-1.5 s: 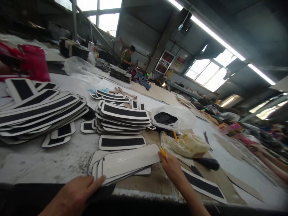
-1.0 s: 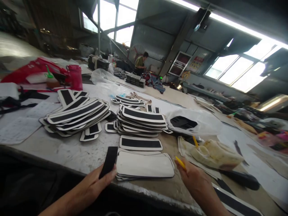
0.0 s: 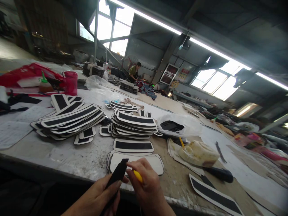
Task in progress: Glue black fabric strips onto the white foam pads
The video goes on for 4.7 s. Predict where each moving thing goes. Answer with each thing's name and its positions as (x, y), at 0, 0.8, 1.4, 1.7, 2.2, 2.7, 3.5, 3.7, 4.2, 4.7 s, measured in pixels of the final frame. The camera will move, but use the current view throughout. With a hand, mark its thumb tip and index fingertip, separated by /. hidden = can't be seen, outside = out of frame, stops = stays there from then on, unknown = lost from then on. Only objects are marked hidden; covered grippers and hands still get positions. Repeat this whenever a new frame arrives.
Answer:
yellow-handled glue brush: (138, 176) (144, 169) (137, 165) (137, 172) (136, 169) (134, 169) (131, 166) (146, 159) (157, 174) (162, 166)
bundle of black fabric strips: (115, 179) (117, 181) (115, 178) (113, 172) (115, 174) (114, 174) (112, 165) (102, 168) (108, 157) (113, 148)
black fabric strip: hidden hidden hidden hidden hidden hidden hidden (121, 168) (122, 189) (136, 163)
left hand: (124, 179)/(125, 188) (123, 199)/(124, 196) (123, 184)/(123, 198) (121, 177)/(119, 193) (125, 183)/(118, 207) (124, 180)/(118, 204) (119, 170)/(118, 181) (111, 176)/(109, 185) unknown
right hand: (131, 173)/(125, 166) (129, 169)/(136, 174) (121, 169)/(128, 168) (124, 170)/(123, 173) (119, 171)/(128, 174) (119, 173)/(119, 165) (127, 163)/(126, 164) (137, 155)/(138, 159) (145, 174)/(149, 179) (159, 163)/(158, 166)

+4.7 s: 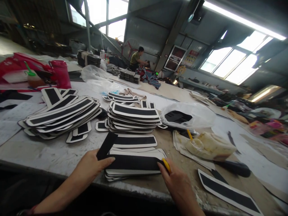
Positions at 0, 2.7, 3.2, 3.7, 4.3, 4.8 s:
yellow-handled glue brush: (166, 165) (166, 159) (170, 160) (176, 163) (182, 164) (170, 163)
bundle of black fabric strips: (107, 147) hidden hidden (108, 151) (94, 148) (72, 155)
black fabric strip: (134, 163) (134, 164) (134, 164) (135, 163) (135, 160) (123, 163)
white foam pad: (135, 163) (135, 163) (135, 163) (136, 163) (133, 161) (120, 164)
right hand: (162, 163)/(161, 164) (164, 161)/(164, 162) (167, 160)/(169, 161) (169, 162)/(171, 166) (167, 155)/(173, 162) (155, 157)/(160, 165)

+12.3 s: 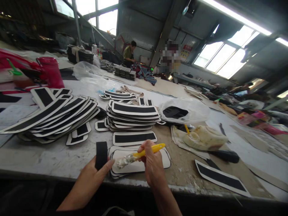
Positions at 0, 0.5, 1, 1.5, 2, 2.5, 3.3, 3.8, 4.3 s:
yellow-handled glue brush: (142, 154) (160, 158) (144, 160) (185, 161) (130, 170) (123, 178) (153, 171) (159, 175) (168, 175)
bundle of black fabric strips: (102, 156) (104, 159) (103, 162) (103, 166) (102, 171) (107, 172) (100, 172) (92, 191) (98, 183)
black fabric strip: hidden hidden hidden hidden hidden hidden (113, 180) (117, 199) (127, 187)
right hand: (148, 140)/(143, 148) (158, 150)/(156, 155) (151, 150)/(147, 156) (180, 154)/(178, 154) (112, 164)/(121, 165) (124, 172)/(121, 177) (139, 161)/(135, 168) (151, 164)/(137, 170) (152, 165)/(155, 172)

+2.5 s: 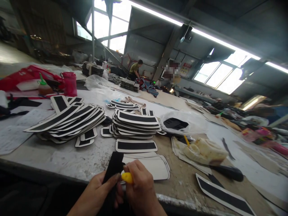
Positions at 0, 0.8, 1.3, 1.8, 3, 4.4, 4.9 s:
yellow-handled glue brush: (127, 178) (153, 172) (158, 175) (167, 180) (167, 170) (165, 167) (174, 165)
bundle of black fabric strips: (113, 170) (106, 170) (101, 183) (105, 180) (111, 162) hidden hidden
black fabric strip: hidden (118, 178) (122, 192) (129, 187) (139, 168) (135, 171) (138, 169)
left hand: (123, 171)/(122, 182) (112, 170)/(120, 193) (117, 201)/(116, 202) (116, 196)/(118, 195) (120, 166)/(112, 172) unknown
right hand: (127, 171)/(125, 177) (141, 162)/(138, 170) (152, 164)/(139, 172) (153, 169)/(155, 177) (162, 166)/(165, 172) (164, 166)/(164, 170) (169, 163)/(171, 167)

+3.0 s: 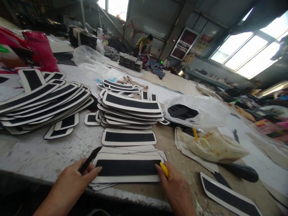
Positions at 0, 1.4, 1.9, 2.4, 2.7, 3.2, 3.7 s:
yellow-handled glue brush: (165, 170) (163, 166) (174, 166) (173, 177) (169, 177) (167, 174) (171, 176)
bundle of black fabric strips: (90, 160) hidden hidden hidden (85, 158) (69, 161) hidden
black fabric strip: (128, 168) (123, 168) (127, 167) (128, 165) (130, 163) (120, 162) (114, 158)
white foam pad: (128, 169) (128, 169) (128, 169) (127, 168) (125, 168) (116, 167) (109, 165)
right hand: (159, 166)/(162, 171) (162, 165)/(161, 169) (169, 163)/(171, 167) (171, 172)/(171, 168) (165, 173)/(166, 165) (164, 171)/(159, 168) (162, 166)/(159, 176)

